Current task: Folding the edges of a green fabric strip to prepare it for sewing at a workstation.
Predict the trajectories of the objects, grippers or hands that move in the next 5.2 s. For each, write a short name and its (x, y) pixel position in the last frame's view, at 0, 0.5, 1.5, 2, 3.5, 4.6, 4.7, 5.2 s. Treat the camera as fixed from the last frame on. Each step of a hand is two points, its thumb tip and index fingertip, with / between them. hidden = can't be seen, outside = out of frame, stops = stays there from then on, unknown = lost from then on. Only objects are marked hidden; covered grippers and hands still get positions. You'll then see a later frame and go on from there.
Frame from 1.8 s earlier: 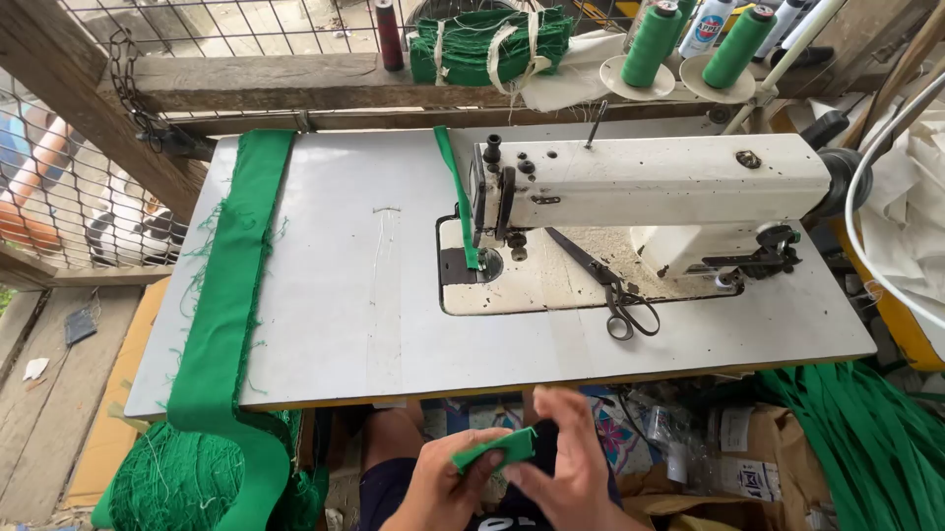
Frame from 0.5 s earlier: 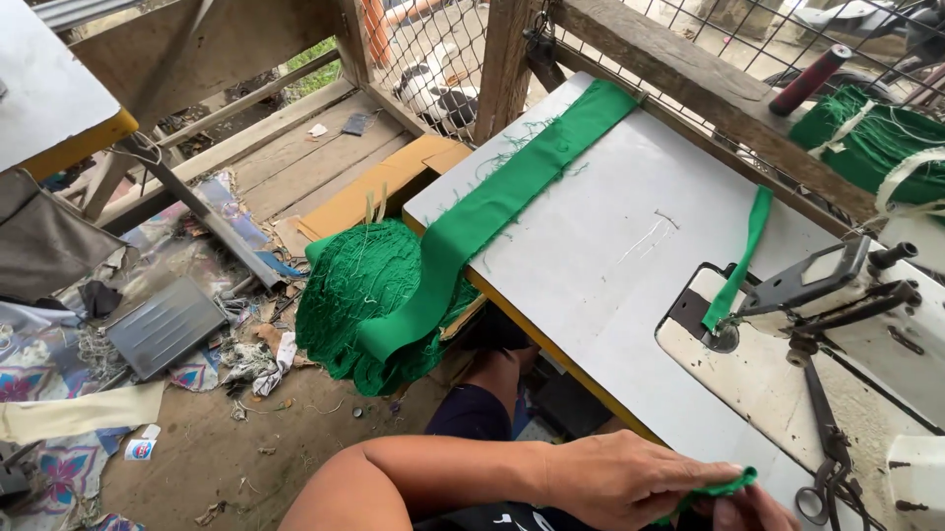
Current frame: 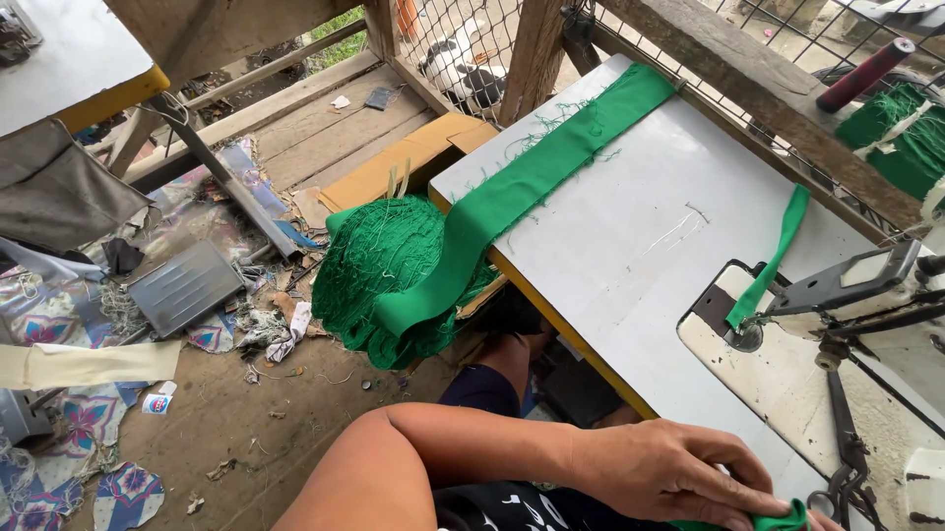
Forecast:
green fabric strip: (775, 518) outside outside outside (818, 454) (775, 456) (778, 461) (757, 477)
left hand: (730, 521)/(782, 498) outside/(804, 525) outside outside (807, 446)/(799, 452) (795, 485)/(828, 436) (796, 491)/(832, 465) (860, 486)/(870, 481)

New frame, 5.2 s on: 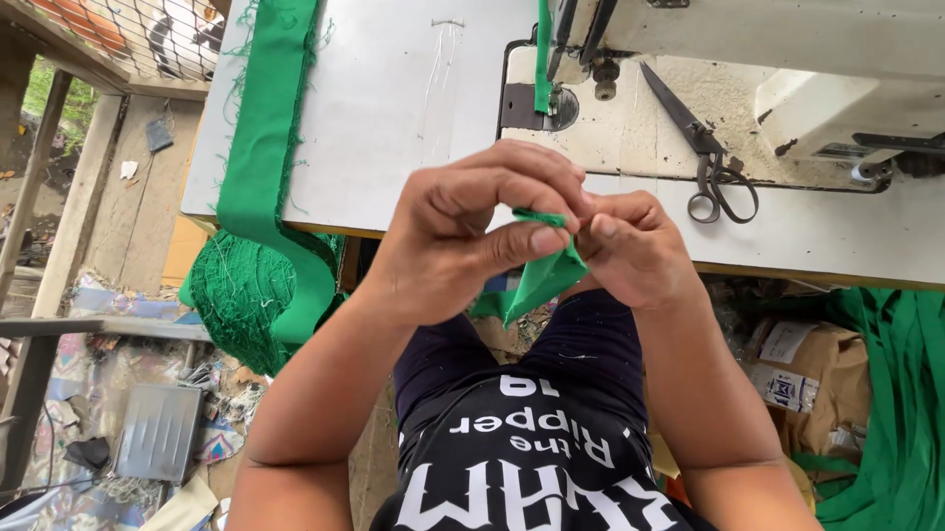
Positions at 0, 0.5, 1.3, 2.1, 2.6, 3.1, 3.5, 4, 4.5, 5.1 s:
green fabric strip: (543, 271) (547, 253) (509, 215) (494, 236) (490, 228) (506, 223) (509, 223) (506, 223) (531, 202) (543, 202)
left hand: (560, 240)/(570, 225) (561, 178)/(561, 159) (471, 98)/(476, 93) (514, 168)/(518, 156) (483, 149)/(485, 138) (518, 166)/(505, 150) (506, 167)/(504, 150) (511, 165)/(510, 160) (539, 138)/(533, 133) (552, 123)/(540, 125)
right hand: (600, 229)/(575, 220) (564, 219)/(554, 219) (542, 233)/(542, 213) (534, 234)/(524, 220) (512, 229)/(515, 238) (510, 239)/(522, 233) (522, 241)/(529, 210) (510, 246)/(522, 237) (532, 213)/(538, 202) (542, 185)/(543, 173)

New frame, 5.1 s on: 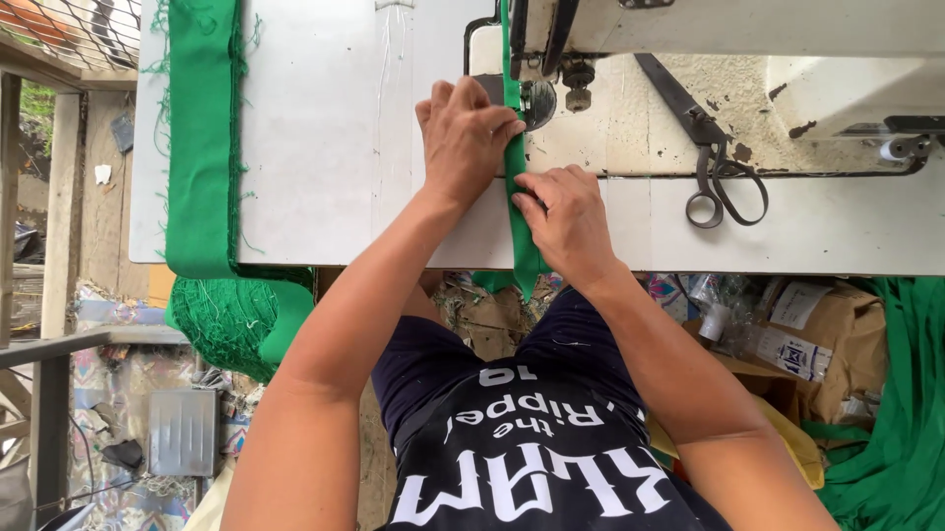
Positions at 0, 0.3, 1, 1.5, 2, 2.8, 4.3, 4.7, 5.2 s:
green fabric strip: (520, 214) (521, 219) (522, 235) (524, 240) (522, 236) (520, 233) (539, 222) stops
left hand: (523, 121)/(510, 124) (524, 132)/(515, 122) (523, 131)/(511, 125) (524, 126)/(515, 121) (516, 121)/(513, 108) (507, 121)/(510, 114) (503, 110)/(511, 80) (479, 368)/(461, 310) (506, 351)/(499, 286)
right hand: (517, 196)/(516, 182) (518, 192)/(519, 177) (516, 188)/(514, 178) (512, 187)/(511, 177) (515, 173)/(516, 174) (513, 185)/(516, 166) (510, 277)/(509, 267) (539, 309)/(536, 294) (528, 299)/(531, 291)

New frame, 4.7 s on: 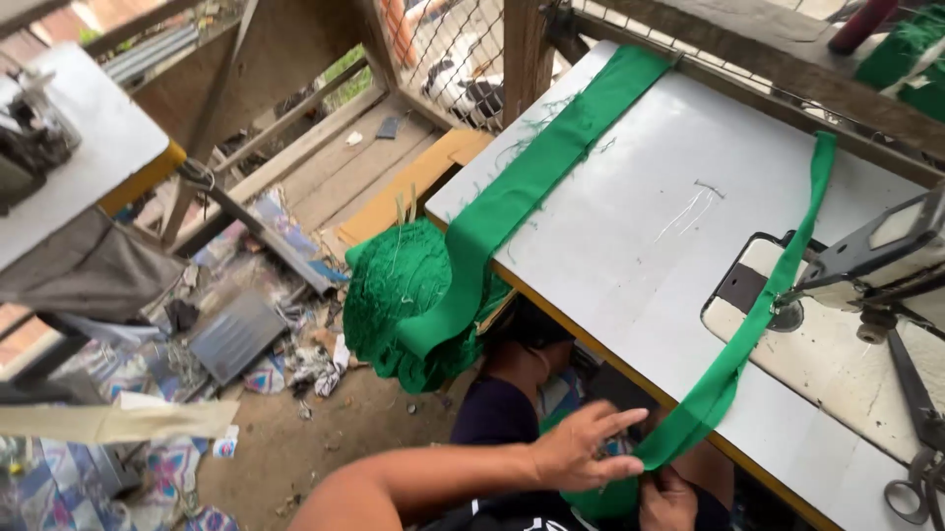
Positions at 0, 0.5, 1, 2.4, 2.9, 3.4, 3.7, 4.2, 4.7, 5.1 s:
green fabric strip: (701, 406) (695, 401) (701, 399) (653, 488) (660, 486) stops
left hand: (636, 467)/(642, 411) (615, 480)/(636, 423) (628, 451)/(644, 410) outside outside outside outside outside outside outside
right hand: (643, 471)/(646, 457) (621, 457)/(627, 453) (631, 450)/(630, 453) outside outside outside outside outside outside outside

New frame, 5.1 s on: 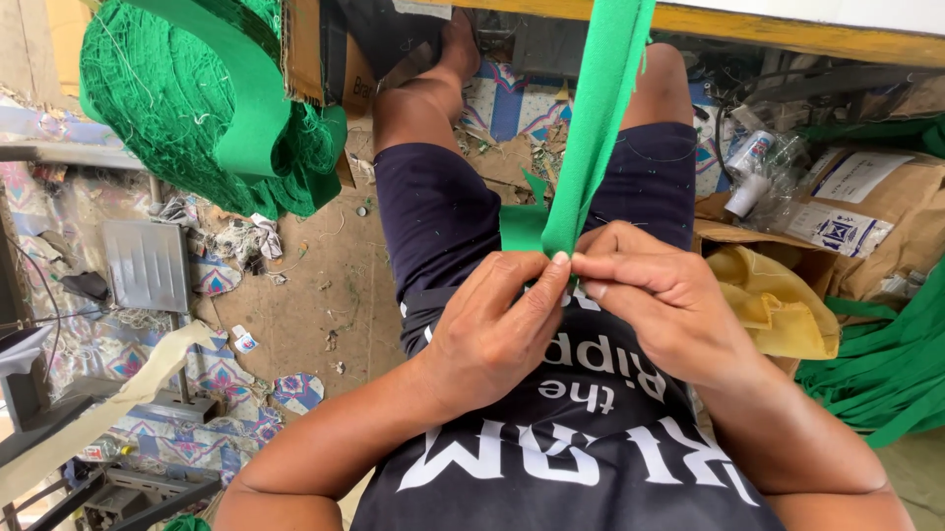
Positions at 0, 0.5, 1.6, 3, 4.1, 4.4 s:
green fabric strip: (591, 133) (597, 129) (598, 134) (609, 139) (613, 132) (639, 31)
left hand: (557, 278)/(568, 260) (554, 290)/(568, 263) (624, 67)/(612, 62) (629, 86)/(619, 83) (653, 107)/(620, 87) outside
right hand: (585, 281)/(556, 269) (581, 251)/(571, 237) (586, 246)/(576, 240) (613, 241)/(602, 242) (608, 239)/(601, 226) (623, 208)/(616, 210)

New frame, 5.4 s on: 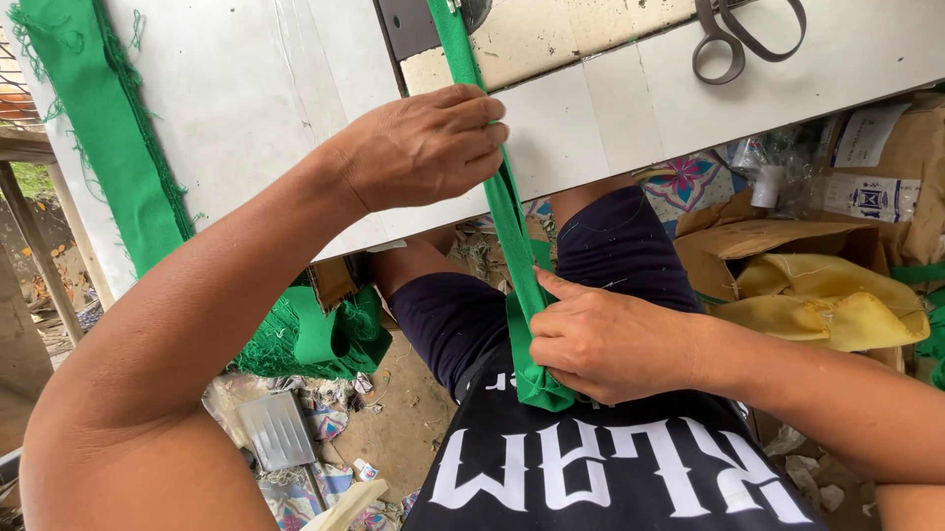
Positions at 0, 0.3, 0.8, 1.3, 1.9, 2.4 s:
green fabric strip: (506, 214) (509, 214) (504, 224) (501, 222) (498, 224) (487, 232)
left hand: (491, 139)/(483, 151) (482, 142)/(477, 162) (485, 165)/(477, 173) (490, 176)/(500, 157) (496, 174)/(484, 113) (496, 195)/(489, 145)
right hand: (546, 359)/(571, 365) (556, 356)/(565, 370) (530, 356)/(554, 364) (524, 367)/(551, 374) (525, 369)/(537, 374) (517, 371)/(511, 366)

